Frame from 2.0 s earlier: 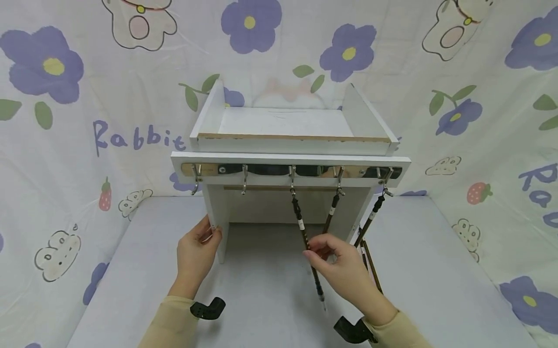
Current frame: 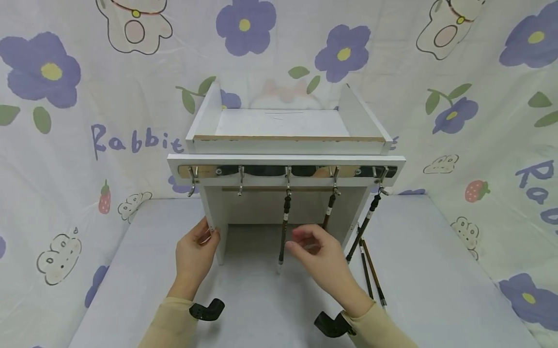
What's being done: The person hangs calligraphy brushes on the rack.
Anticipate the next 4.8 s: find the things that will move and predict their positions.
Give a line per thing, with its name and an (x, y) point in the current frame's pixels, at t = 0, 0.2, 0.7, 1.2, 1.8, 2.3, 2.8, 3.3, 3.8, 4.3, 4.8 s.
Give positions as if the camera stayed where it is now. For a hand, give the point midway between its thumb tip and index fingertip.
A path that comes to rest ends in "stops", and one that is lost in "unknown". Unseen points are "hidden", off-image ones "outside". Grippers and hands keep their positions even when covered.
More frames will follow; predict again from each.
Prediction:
reddish-brown calligraphy brush: (373, 271) (373, 271) (373, 271) (373, 271) (373, 271) (373, 271) (369, 270) (376, 270) (387, 270) (391, 254) (392, 252)
right hand: (294, 234) (309, 240) (352, 247) (367, 249) (369, 256) (369, 258) (368, 257) (369, 259) (375, 254) (384, 242) (391, 238)

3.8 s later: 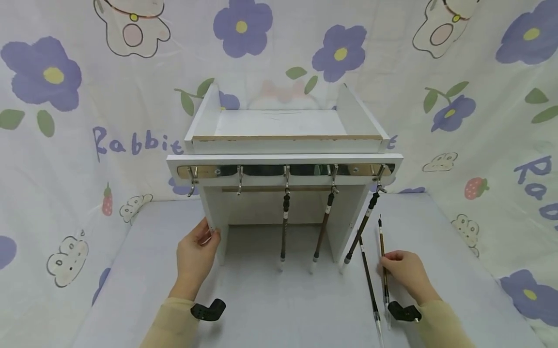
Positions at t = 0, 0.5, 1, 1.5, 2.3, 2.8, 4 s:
reddish-brown calligraphy brush: (384, 266) (387, 249) (387, 244) (388, 239) (322, 238) hidden (279, 248)
right hand: (376, 253) (384, 240) (391, 235) (394, 233) (371, 241) (349, 246) (307, 249)

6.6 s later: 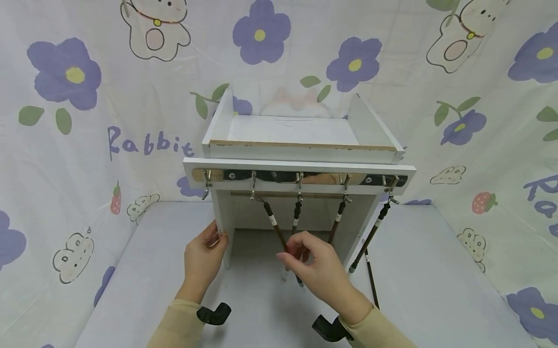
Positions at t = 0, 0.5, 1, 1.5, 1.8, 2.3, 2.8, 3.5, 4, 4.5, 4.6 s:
reddish-brown calligraphy brush: (285, 247) (280, 245) (280, 245) (281, 246) (281, 246) (282, 246) (273, 249) (256, 242) stops
right hand: (288, 246) (283, 245) (284, 246) (285, 246) (284, 245) (285, 246) (277, 249) (258, 242) stops

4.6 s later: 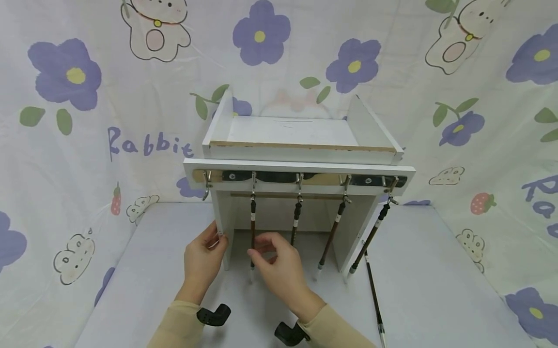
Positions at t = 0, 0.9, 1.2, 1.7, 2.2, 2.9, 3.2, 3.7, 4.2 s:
black calligraphy brush: (373, 289) (373, 289) (373, 289) (373, 289) (373, 289) (373, 289) (373, 288) (376, 288) (394, 277)
right hand: (259, 239) (325, 251) (342, 256) (363, 253) (364, 258) (363, 261) (364, 263) (366, 262) (388, 246)

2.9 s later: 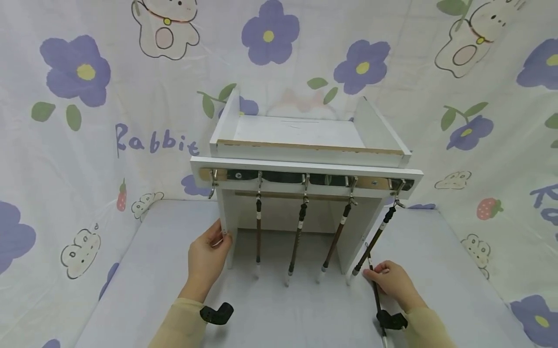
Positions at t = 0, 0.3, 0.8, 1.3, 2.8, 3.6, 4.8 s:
black calligraphy brush: (377, 292) (376, 292) (380, 292) (399, 281) (413, 257) (374, 257) (299, 266)
right hand: (366, 264) (367, 266) (369, 264) (391, 249) (407, 237) (367, 238) (287, 247)

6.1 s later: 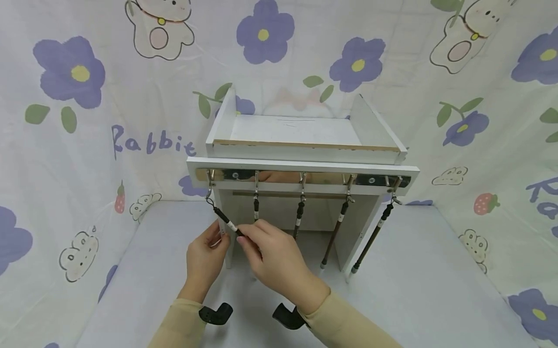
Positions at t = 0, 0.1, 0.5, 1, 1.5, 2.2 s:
black calligraphy brush: (253, 248) (252, 248) (249, 244) (251, 243) (236, 249) (227, 245)
right hand: (246, 231) (245, 230) (243, 226) (246, 227) (236, 231) (232, 230)

